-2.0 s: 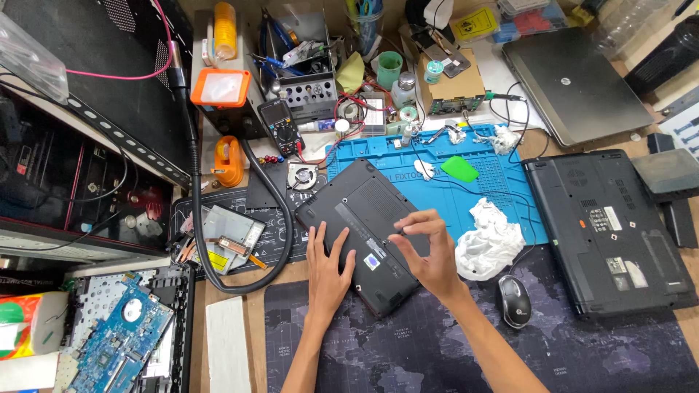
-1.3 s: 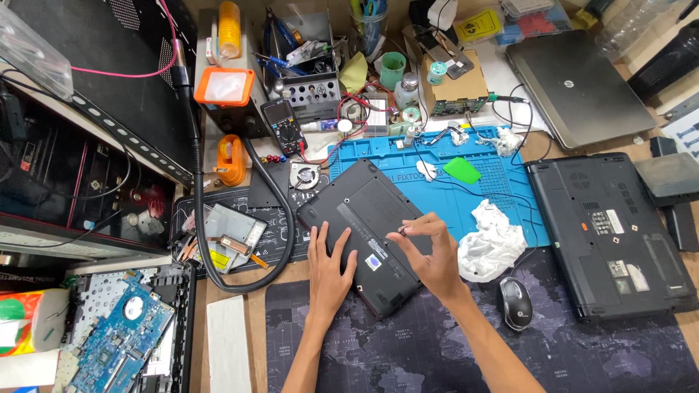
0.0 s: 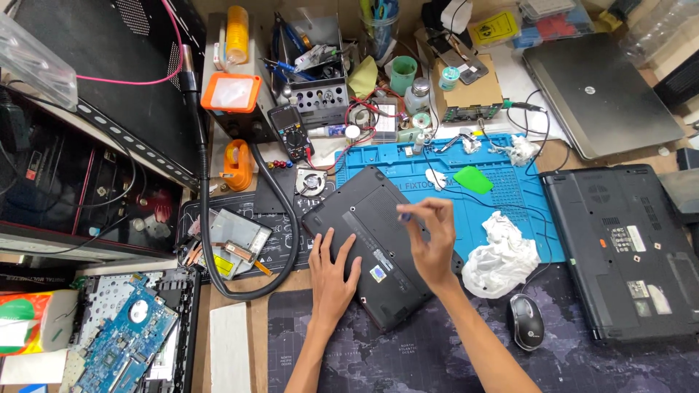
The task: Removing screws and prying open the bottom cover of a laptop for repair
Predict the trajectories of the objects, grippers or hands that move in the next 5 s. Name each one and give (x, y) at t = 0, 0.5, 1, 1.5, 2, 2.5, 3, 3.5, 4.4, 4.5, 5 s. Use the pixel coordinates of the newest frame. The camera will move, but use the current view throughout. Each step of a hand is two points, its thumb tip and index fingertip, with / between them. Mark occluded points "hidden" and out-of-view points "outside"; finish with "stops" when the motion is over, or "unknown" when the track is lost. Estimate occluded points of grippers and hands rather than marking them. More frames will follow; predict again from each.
thin dark-handled screwdriver: (404, 217) (404, 167) (401, 166) (403, 192) (407, 217) stops
left hand: (359, 258)/(353, 238) (355, 254)/(352, 235) (351, 222)/(352, 219) (345, 220)/(341, 214) (360, 230)/(355, 227) (355, 230)/(356, 229) (354, 230)/(358, 231) (354, 231)/(358, 232) (358, 236)/(357, 238) (359, 236)/(358, 238) (359, 238)/(352, 225)
right hand: (405, 212)/(400, 207) (398, 166)/(400, 164) (396, 165)/(397, 162) (412, 191)/(416, 187) (422, 214)/(424, 209) stops

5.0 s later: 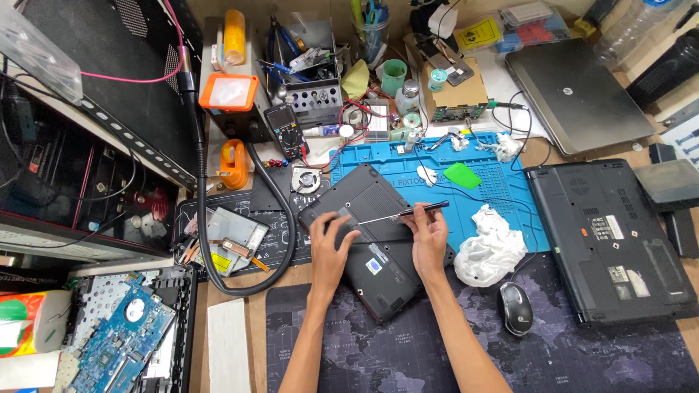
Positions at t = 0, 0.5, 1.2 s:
thin dark-handled screwdriver: (405, 213) (413, 194) (414, 196)
left hand: (356, 231)/(349, 219) (359, 275)/(347, 256) (348, 257)/(339, 242)
right hand: (418, 207)/(417, 205) (425, 186)/(426, 185) (426, 187)/(421, 187)

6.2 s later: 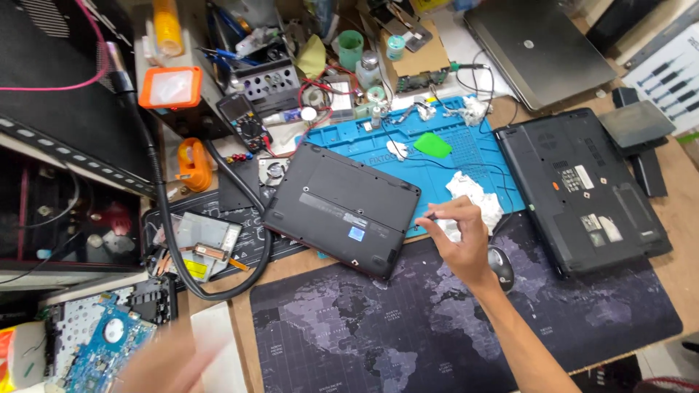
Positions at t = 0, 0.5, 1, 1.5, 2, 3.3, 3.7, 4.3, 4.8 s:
small black laptop with blue sticker: (342, 211) (345, 214) (350, 214) (350, 219) (352, 221) stops
thin dark-handled screwdriver: (426, 218) (431, 225) (434, 225) (426, 222) (441, 229) (429, 258) (440, 275) (443, 268) (433, 217)
right hand: (421, 220)/(436, 212) (436, 224)/(446, 219) (429, 226)/(445, 221) (430, 224)/(439, 213) (444, 227)/(459, 221) (413, 247)/(415, 232) (423, 242)/(416, 232) (425, 233)/(418, 233) (439, 189)/(419, 220)

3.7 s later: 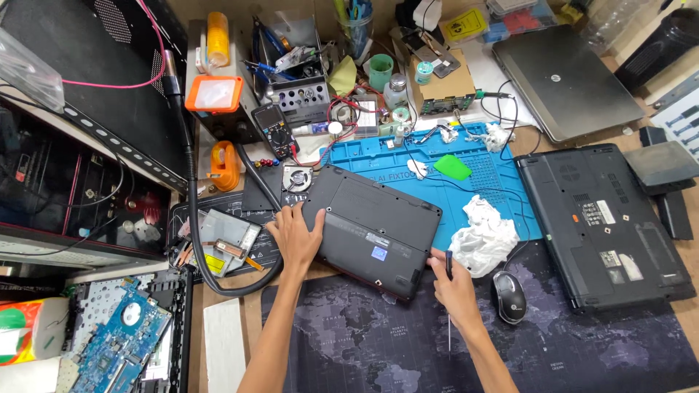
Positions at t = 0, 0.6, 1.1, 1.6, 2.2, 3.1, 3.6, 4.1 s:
thin dark-handled screwdriver: (449, 293) (452, 286) (446, 234) (432, 197) (404, 212) stops
left hand: (321, 211)/(302, 205) (328, 206)/(307, 204) (328, 209)/(307, 203) (328, 207)/(309, 202) (346, 165)/(333, 158) (343, 157)/(333, 154) (335, 156)/(334, 152) (332, 156)/(334, 153)
right hand: (434, 258)/(427, 248) (437, 249)/(429, 249) (454, 206)/(432, 236) (426, 185)/(421, 190) (384, 204)/(393, 208) stops

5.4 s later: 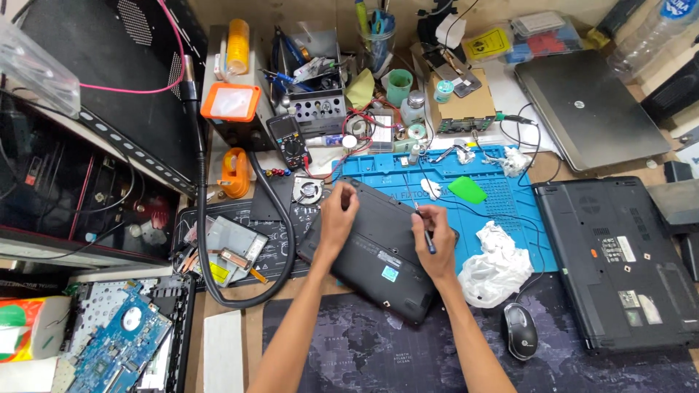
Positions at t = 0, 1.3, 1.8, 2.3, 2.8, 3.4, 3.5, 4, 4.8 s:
thin dark-handled screwdriver: (425, 233) (402, 219) (403, 218) (403, 219) (405, 217) (406, 220) (405, 218) (405, 219) (411, 214)
left hand: (355, 198)/(355, 195) (350, 228)/(350, 225) (349, 228)/(352, 226) (351, 228)/(354, 228) (352, 228)/(354, 228) (352, 229)/(354, 229) (352, 228)/(354, 228) (354, 230)/(356, 230) (333, 231)/(330, 216)
right hand: (416, 216)/(420, 211) (421, 214)/(422, 207) (424, 213)/(426, 207) (420, 213)/(422, 208) (423, 213)/(425, 207) (423, 215)/(425, 209) (423, 215)/(425, 209) (422, 215)/(425, 211) (429, 207)/(458, 195)

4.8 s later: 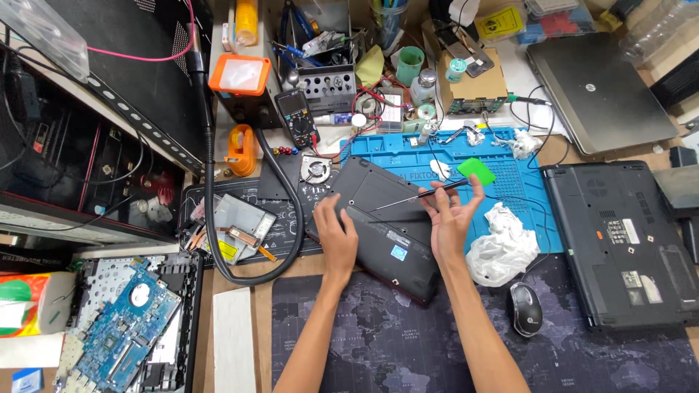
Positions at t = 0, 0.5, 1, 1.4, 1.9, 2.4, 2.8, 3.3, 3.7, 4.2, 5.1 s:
thin dark-handled screwdriver: (422, 195) (364, 183) (354, 182) (355, 183) (352, 184) (350, 178) (348, 181) (348, 187) (350, 187) stops
right hand: (440, 189)/(470, 177) (368, 182)/(373, 164) (359, 178)/(359, 160) (357, 181)/(359, 164) (350, 178)/(355, 163) (345, 179)/(350, 167) (346, 176)/(347, 166) (346, 184)/(348, 178) (351, 180)/(352, 173) (352, 180)/(354, 174) (354, 181)/(361, 169)

